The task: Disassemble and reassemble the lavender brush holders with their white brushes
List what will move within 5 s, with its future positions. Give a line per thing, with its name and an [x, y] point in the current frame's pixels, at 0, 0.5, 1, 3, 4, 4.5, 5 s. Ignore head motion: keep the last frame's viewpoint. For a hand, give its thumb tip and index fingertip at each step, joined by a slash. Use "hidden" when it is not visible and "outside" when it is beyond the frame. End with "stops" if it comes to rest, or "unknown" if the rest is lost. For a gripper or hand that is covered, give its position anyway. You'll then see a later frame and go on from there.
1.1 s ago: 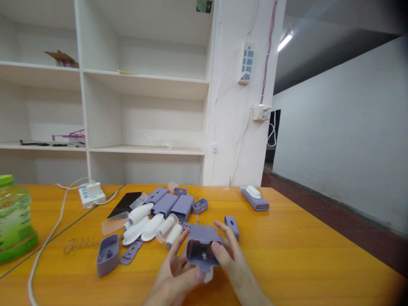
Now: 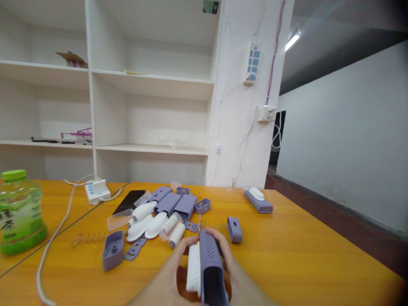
lavender holder shell with white brush: [208, 268] [207, 282] [203, 287] [202, 285] [207, 274] [207, 273] [205, 286]
left hand: outside/[204, 239] outside/[208, 240] outside/[208, 263] unknown
right hand: outside/[205, 228] outside/[205, 239] outside/[202, 259] outside/[197, 264] [211, 264]/[199, 251] [218, 242]/[201, 255] outside/[200, 249]

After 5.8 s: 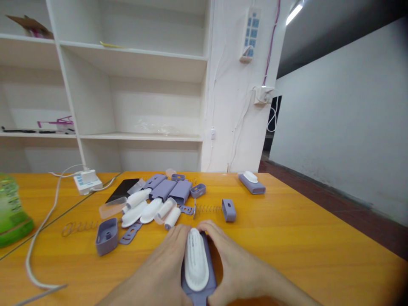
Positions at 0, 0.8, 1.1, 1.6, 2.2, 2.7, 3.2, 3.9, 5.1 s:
lavender holder shell with white brush: [198, 268] [198, 273] [193, 252] [195, 262] [203, 280] [208, 280] [207, 283] [206, 288] [199, 281]
left hand: [203, 300]/[203, 251] [197, 299]/[198, 251] [203, 292]/[182, 221] unknown
right hand: outside/[197, 240] outside/[195, 235] [217, 258]/[203, 220] [214, 244]/[218, 216] outside/[204, 238] outside/[213, 236] outside/[207, 227] outside/[204, 232] outside/[198, 227]

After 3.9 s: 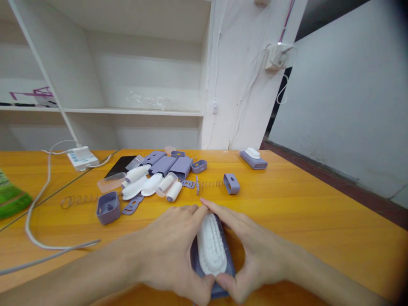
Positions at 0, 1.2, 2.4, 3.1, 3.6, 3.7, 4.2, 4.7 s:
lavender holder shell with white brush: [212, 252] [203, 246] [200, 251] [197, 252] [200, 268] [199, 270] [187, 232] [187, 234]
left hand: [209, 283]/[216, 227] [216, 300]/[200, 199] outside/[207, 217] [213, 301]/[205, 223] [205, 253]/[202, 227] [206, 244]/[202, 223] [186, 216]/[176, 196] [175, 208]/[171, 194]
right hand: [229, 285]/[208, 202] [207, 290]/[202, 198] [196, 292]/[199, 205] [192, 277]/[193, 210] [198, 250]/[186, 210] [198, 241]/[186, 208] [219, 205]/[208, 208] [284, 192]/[271, 258]

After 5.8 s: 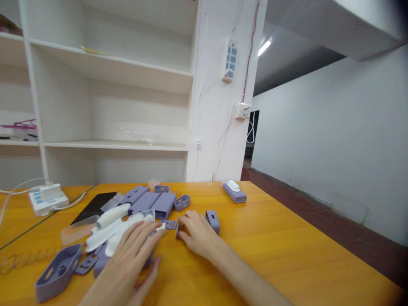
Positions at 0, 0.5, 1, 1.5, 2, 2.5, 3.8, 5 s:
lavender holder shell with white brush: [121, 249] [126, 252] [126, 252] [126, 252] [126, 252] [126, 252] [131, 247] [168, 273]
lavender end cap: [213, 221] [227, 234] [227, 237] [214, 233] [200, 257] [195, 273] [194, 230] [193, 229]
metal coil spring: hidden hidden [187, 263] [194, 244] [166, 263] [132, 285] [180, 214] [180, 216]
lavender slotted plate: [178, 228] [194, 265] [180, 268] [184, 231] [187, 221] stops
translucent plastic cover: [144, 217] [144, 217] [144, 217] [144, 217] [144, 217] [144, 217] [144, 217] [129, 247]
left hand: [155, 257]/[167, 230] [188, 281]/[200, 249] [184, 236]/[183, 256] [181, 253]/[181, 222] [186, 268]/[187, 266] [185, 277]/[186, 277] [125, 270]/[142, 225] [169, 270]/[170, 248]
right hand: [181, 233]/[180, 227] [200, 271]/[197, 274] [187, 265]/[184, 258] [200, 263]/[202, 215] outside/[193, 247] outside/[180, 259] [204, 233]/[198, 225] outside/[176, 249]

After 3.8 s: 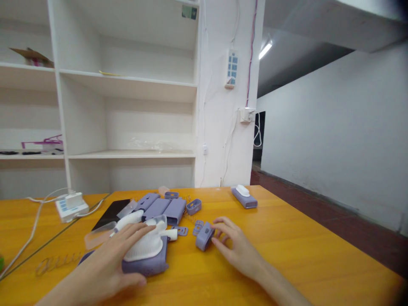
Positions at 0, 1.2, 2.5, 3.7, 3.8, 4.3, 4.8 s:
lavender holder shell with white brush: [147, 252] [182, 278] [190, 281] [189, 289] [189, 293] [193, 304] outside
translucent plastic cover: [157, 223] [145, 251] [142, 258] stops
left hand: [142, 273]/[156, 230] [183, 275]/[182, 253] [167, 277]/[184, 250] [186, 294]/[191, 285] [189, 302]/[193, 289] outside outside
right hand: [214, 239]/[209, 231] outside/[188, 254] [206, 305]/[194, 248] outside/[195, 262] outside/[195, 267] outside/[201, 275] outside/[193, 284]

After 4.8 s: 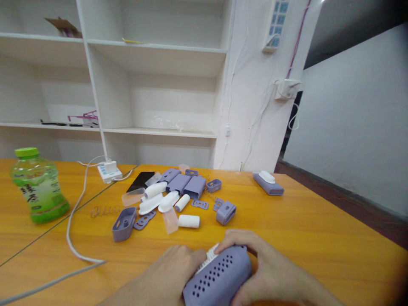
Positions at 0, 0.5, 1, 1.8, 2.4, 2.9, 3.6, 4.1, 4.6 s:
lavender holder shell with white brush: [218, 276] [221, 276] [226, 276] [225, 281] [208, 229] [210, 221] [209, 199] stops
assembled lavender brush holder with roller: [268, 184] [268, 184] [268, 184] [268, 184] [268, 184] [265, 180] [274, 200] [259, 217] [236, 234]
white lint roller: [189, 221] [189, 221] [189, 221] [189, 221] [185, 214] [182, 209] [184, 203] stops
translucent roller cap: hidden hidden hidden hidden hidden hidden [257, 195] [248, 218] [221, 238]
left hand: outside/[215, 288] outside/[206, 297] [206, 297]/[201, 294] [210, 304]/[211, 299] [176, 235]/[196, 212] [206, 221]/[225, 217] [252, 228]/[252, 204] [243, 223]/[244, 204] [220, 241]/[223, 231]
right hand: outside/[220, 252] outside/[224, 256] outside/[228, 257] outside/[230, 264] [234, 245]/[218, 220] [266, 184]/[269, 175] [282, 209]/[282, 182] [256, 227]/[252, 204] [234, 239]/[229, 218]

